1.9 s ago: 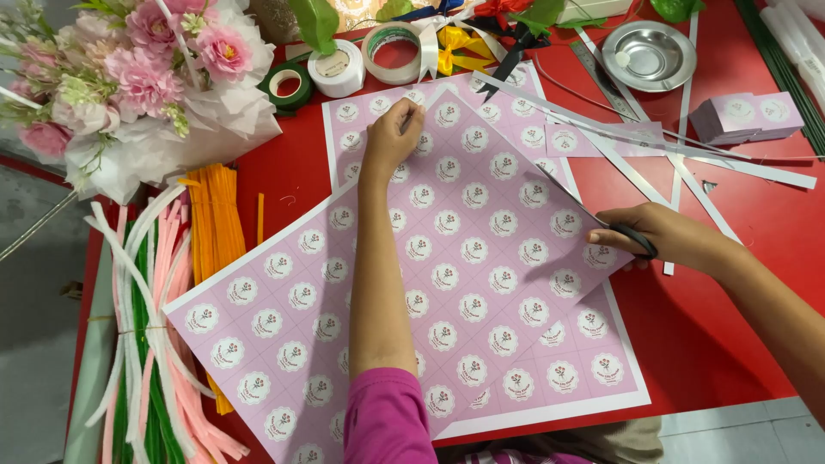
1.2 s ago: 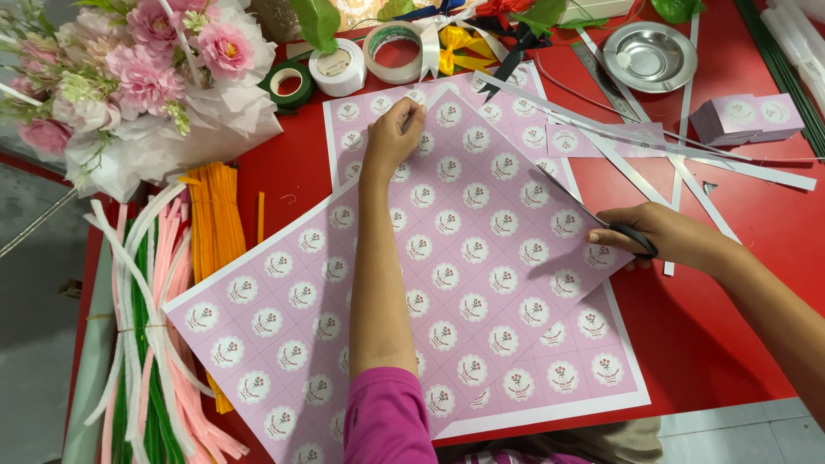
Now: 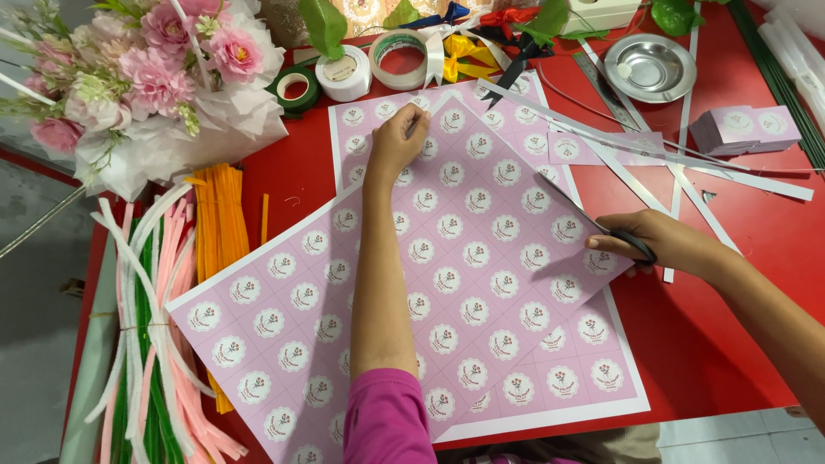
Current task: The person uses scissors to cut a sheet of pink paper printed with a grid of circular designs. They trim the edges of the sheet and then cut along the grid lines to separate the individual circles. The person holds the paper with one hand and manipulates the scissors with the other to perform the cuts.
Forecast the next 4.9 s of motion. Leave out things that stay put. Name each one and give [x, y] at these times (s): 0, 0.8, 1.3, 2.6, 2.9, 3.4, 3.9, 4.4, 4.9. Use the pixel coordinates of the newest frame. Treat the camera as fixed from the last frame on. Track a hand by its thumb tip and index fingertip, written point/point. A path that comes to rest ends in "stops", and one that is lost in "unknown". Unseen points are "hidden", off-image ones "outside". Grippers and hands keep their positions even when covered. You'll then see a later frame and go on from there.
black-handled scissors: [608, 232] [610, 231] [616, 231] [585, 202] stops
right hand: [589, 243]/[610, 258] [590, 241]/[609, 258] [596, 245]/[607, 251] [568, 211]/[596, 228] [567, 213]/[597, 227] [563, 215]/[597, 228] stops

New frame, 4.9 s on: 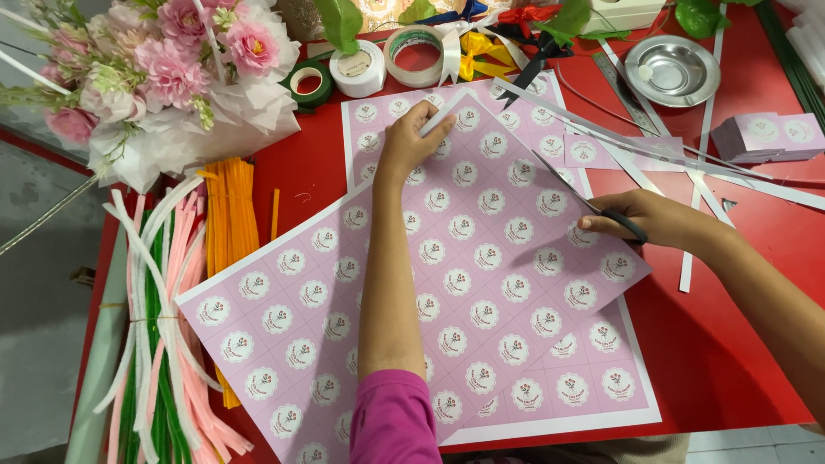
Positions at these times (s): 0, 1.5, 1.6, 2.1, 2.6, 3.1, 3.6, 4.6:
black-handled scissors: [598, 211] [597, 213] [596, 213] [596, 213] [596, 215] [596, 215] [599, 211] [583, 196]
right hand: [577, 223]/[614, 234] [580, 223]/[612, 238] [579, 223]/[613, 238] [580, 223]/[614, 236] [576, 225]/[607, 240] [577, 225]/[612, 238] [585, 234]/[614, 235] [560, 211]/[601, 217]

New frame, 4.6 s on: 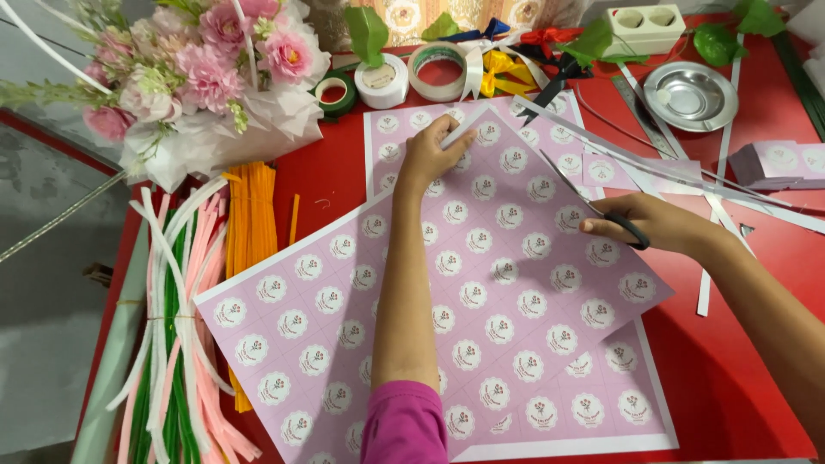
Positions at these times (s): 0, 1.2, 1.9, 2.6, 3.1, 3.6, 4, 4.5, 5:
right hand: [577, 228]/[619, 235] [575, 227]/[618, 238] [574, 230]/[618, 239] [575, 227]/[616, 238] [577, 227]/[618, 238] [577, 228]/[617, 238] [579, 225]/[612, 239] [578, 221]/[611, 230] [573, 223]/[601, 239]

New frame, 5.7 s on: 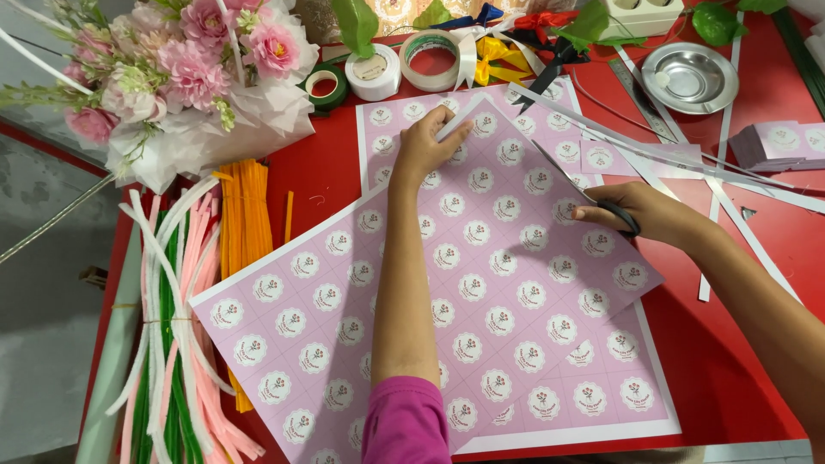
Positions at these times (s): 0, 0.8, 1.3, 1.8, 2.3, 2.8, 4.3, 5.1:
black-handled scissors: [594, 202] [588, 191] [581, 189] stops
right hand: [572, 214]/[614, 220] [567, 206]/[607, 208] [556, 204]/[603, 205] [556, 205]/[601, 208] [557, 204]/[600, 209] [564, 202]/[585, 211] [555, 198]/[599, 204] [554, 200]/[599, 206]

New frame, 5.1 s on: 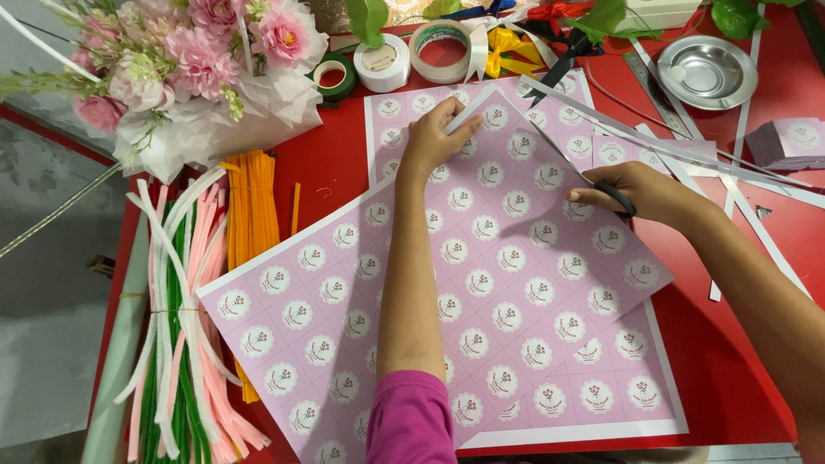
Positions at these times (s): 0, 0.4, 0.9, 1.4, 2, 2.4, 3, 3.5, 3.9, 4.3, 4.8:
black-handled scissors: [592, 184] [591, 185] [591, 185] [592, 185] [589, 182] [590, 182] [588, 173] [586, 169] [577, 163] stops
right hand: [566, 196]/[611, 202] [566, 196]/[614, 202] [566, 196]/[616, 200] [567, 197]/[612, 203] [574, 193]/[592, 206] [574, 192]/[591, 203] [573, 198]/[606, 192] [570, 184]/[604, 190] [558, 179]/[573, 189] [557, 182]/[574, 192] [557, 182]/[581, 193]

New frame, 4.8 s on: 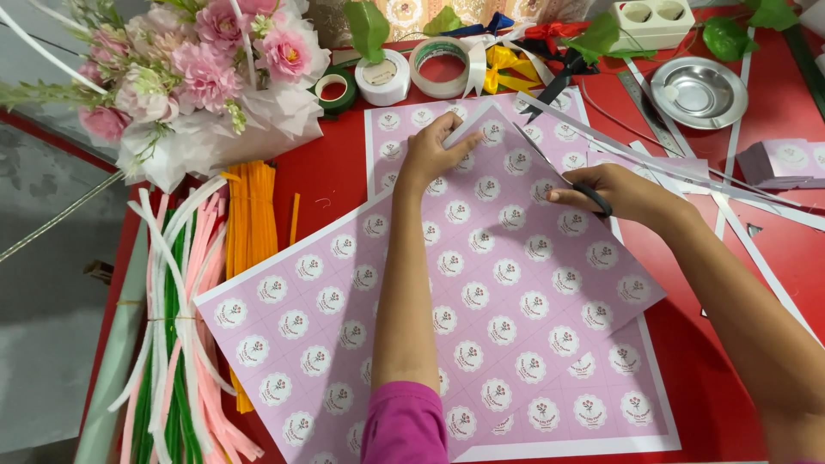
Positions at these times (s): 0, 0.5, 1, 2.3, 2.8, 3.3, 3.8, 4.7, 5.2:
black-handled scissors: [569, 184] [569, 185] [569, 187] [569, 187] [570, 188] [571, 187] [571, 181] [553, 165] [556, 164]
right hand: [551, 198]/[575, 209] [551, 198]/[577, 209] [553, 200]/[577, 208] [550, 201]/[582, 212] [550, 200]/[583, 211] [554, 201]/[584, 211] [556, 204]/[596, 191] [532, 177]/[573, 182] [538, 173]/[550, 182]

